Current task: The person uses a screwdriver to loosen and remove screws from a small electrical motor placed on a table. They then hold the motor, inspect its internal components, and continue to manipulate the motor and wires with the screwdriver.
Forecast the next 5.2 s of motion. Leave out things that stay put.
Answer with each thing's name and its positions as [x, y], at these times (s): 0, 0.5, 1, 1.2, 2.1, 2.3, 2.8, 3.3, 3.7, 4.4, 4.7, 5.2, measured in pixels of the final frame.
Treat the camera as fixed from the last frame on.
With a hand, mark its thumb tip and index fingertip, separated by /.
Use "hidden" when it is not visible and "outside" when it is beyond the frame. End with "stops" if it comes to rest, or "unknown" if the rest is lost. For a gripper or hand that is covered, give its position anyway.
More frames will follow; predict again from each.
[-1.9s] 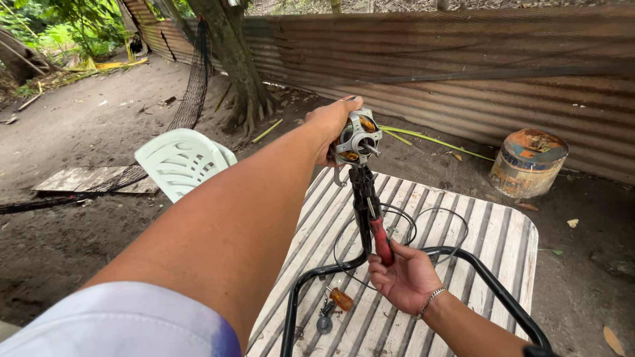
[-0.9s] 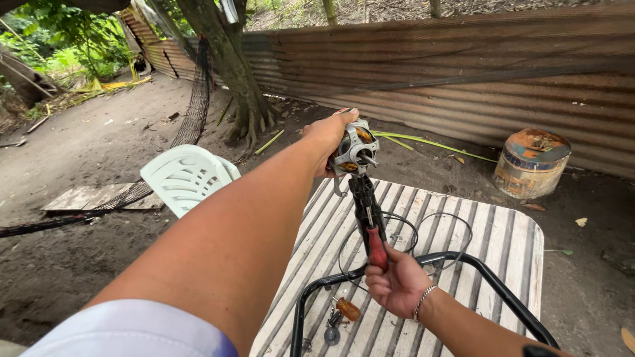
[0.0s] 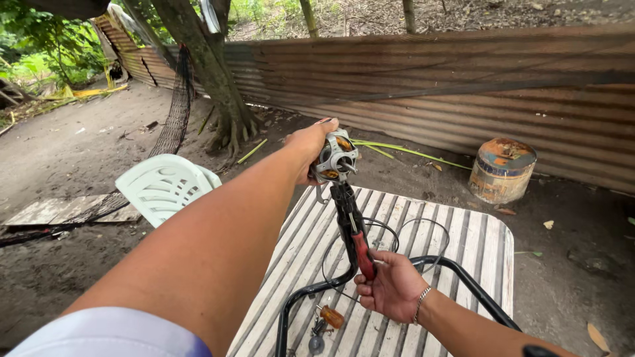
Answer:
red-handled screwdriver: [360, 244] [363, 242] [365, 241] [369, 242] [361, 240] [356, 241] [362, 231] stops
left hand: [336, 120]/[330, 141] [339, 117]/[330, 140] [334, 123]/[332, 143] [343, 122]/[323, 102] [359, 132]/[337, 121] [361, 144]/[339, 123] [354, 140]/[335, 127] [357, 138]/[335, 125] [355, 137]/[335, 129] [352, 136]/[336, 131] [352, 137]/[337, 124] [349, 139]/[336, 122]
right hand: [370, 253]/[366, 269] [377, 252]/[369, 267] [381, 246]/[376, 265] [382, 247]/[377, 266] [370, 247]/[366, 262] [368, 249]/[361, 272] [374, 239]/[367, 254] [363, 248]/[387, 246] [359, 246]/[363, 246] [352, 240]/[369, 244] [351, 248]/[359, 258] [349, 240]/[355, 254]

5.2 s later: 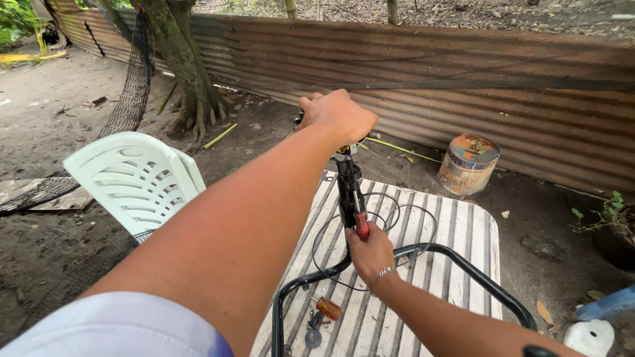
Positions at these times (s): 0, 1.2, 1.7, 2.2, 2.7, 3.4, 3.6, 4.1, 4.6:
small silver electric motor with copper coils: [343, 139] [341, 140] [340, 139] [339, 141] [341, 139] [334, 139] [331, 133] [338, 136] [332, 134]
left hand: [363, 125]/[344, 106] [359, 123]/[340, 104] [364, 124]/[341, 106] [366, 123]/[341, 108] [369, 122]/[344, 108] [378, 121]/[341, 97] [366, 120]/[343, 103] [363, 119]/[347, 113] [358, 114]/[342, 106]
right hand: [348, 231]/[355, 244] [352, 229]/[362, 241] [349, 227]/[356, 238] [357, 230]/[372, 228] [364, 233]/[362, 232] [362, 236]/[361, 231] [365, 234]/[362, 228] [373, 240]/[366, 236] [374, 234]/[360, 242]

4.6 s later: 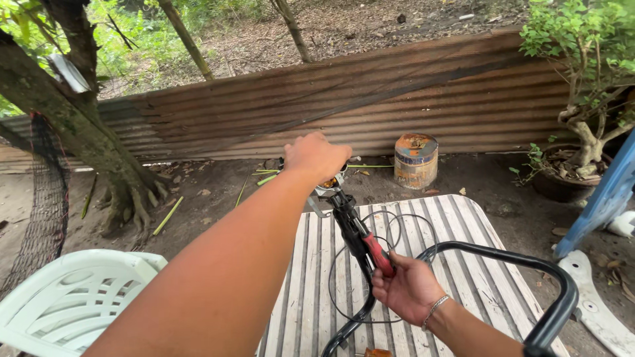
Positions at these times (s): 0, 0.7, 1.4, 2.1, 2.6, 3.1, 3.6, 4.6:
left hand: [347, 151]/[324, 148] [351, 151]/[326, 143] [355, 151]/[328, 137] [353, 151]/[327, 140] [355, 148]/[330, 143] [353, 154]/[327, 142] [353, 153]/[330, 137] [355, 156]/[333, 138]
right hand: [393, 255]/[384, 268] [395, 245]/[383, 260] [398, 252]/[391, 270] [400, 241]/[390, 264] [400, 240]/[391, 265] [396, 247]/[390, 275] [397, 245]/[386, 267] [403, 255]/[391, 269]

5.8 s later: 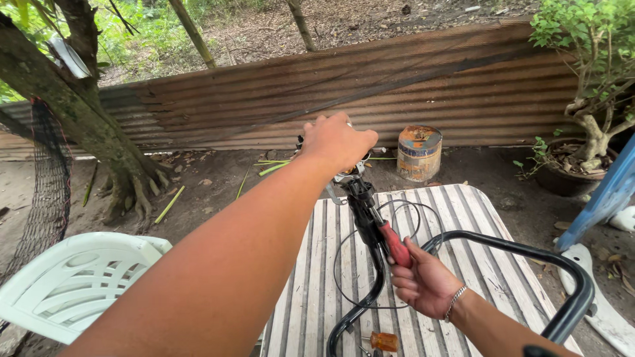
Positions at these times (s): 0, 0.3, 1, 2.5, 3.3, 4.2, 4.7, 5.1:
right hand: [400, 237]/[390, 254] [405, 228]/[393, 252] [410, 246]/[396, 254] [407, 237]/[396, 250] [406, 237]/[395, 251] [381, 247]/[393, 246] [379, 257]/[385, 258] [384, 237]/[396, 238]

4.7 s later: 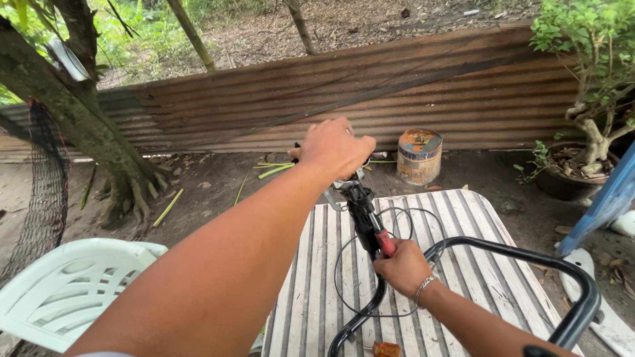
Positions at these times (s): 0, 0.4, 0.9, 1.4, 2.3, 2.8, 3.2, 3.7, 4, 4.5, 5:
left hand: [364, 145]/[345, 134] [366, 146]/[344, 133] [362, 144]/[341, 136] [366, 143]/[345, 135] [364, 144]/[347, 139] [372, 151]/[360, 138] [371, 142]/[342, 133] [370, 147]/[358, 137] [371, 143]/[359, 134] [364, 144]/[340, 133] [360, 141]/[337, 132]
right hand: [378, 262]/[384, 263] [384, 242]/[395, 243] [380, 242]/[396, 236] [380, 243]/[391, 244] [375, 236]/[380, 255] [379, 244]/[397, 251] [381, 238]/[393, 247] [379, 240]/[391, 251] [379, 239]/[388, 248] [382, 239]/[391, 242] [375, 232]/[387, 239]

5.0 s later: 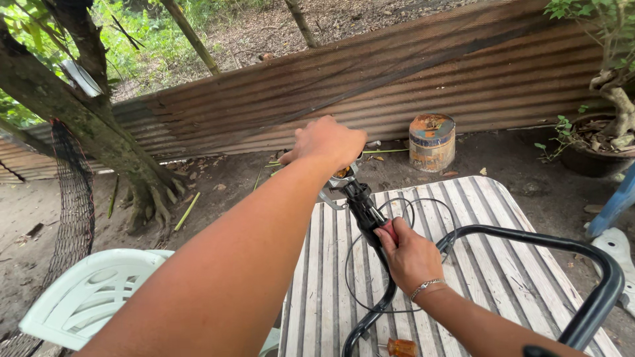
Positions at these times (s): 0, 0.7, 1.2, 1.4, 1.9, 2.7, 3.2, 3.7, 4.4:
red-handled screwdriver: [389, 228] [387, 232] [387, 233] [388, 232] [393, 231] [398, 231] [392, 235] [398, 239] [405, 236]
left hand: [354, 140]/[331, 131] [355, 143]/[333, 133] [357, 144]/[342, 140] [357, 144]/[343, 138] [358, 139]/[331, 135] [352, 130]/[338, 129] [356, 134]/[336, 129] [357, 134]/[334, 128] [362, 135]/[341, 129]
right hand: [379, 231]/[392, 237] [381, 249]/[390, 250] [382, 250]/[382, 248] [384, 250]/[383, 249] [391, 245]/[397, 242] [395, 243]/[405, 238] [399, 244]/[394, 239] [413, 239]/[392, 240] [429, 242]/[409, 247]

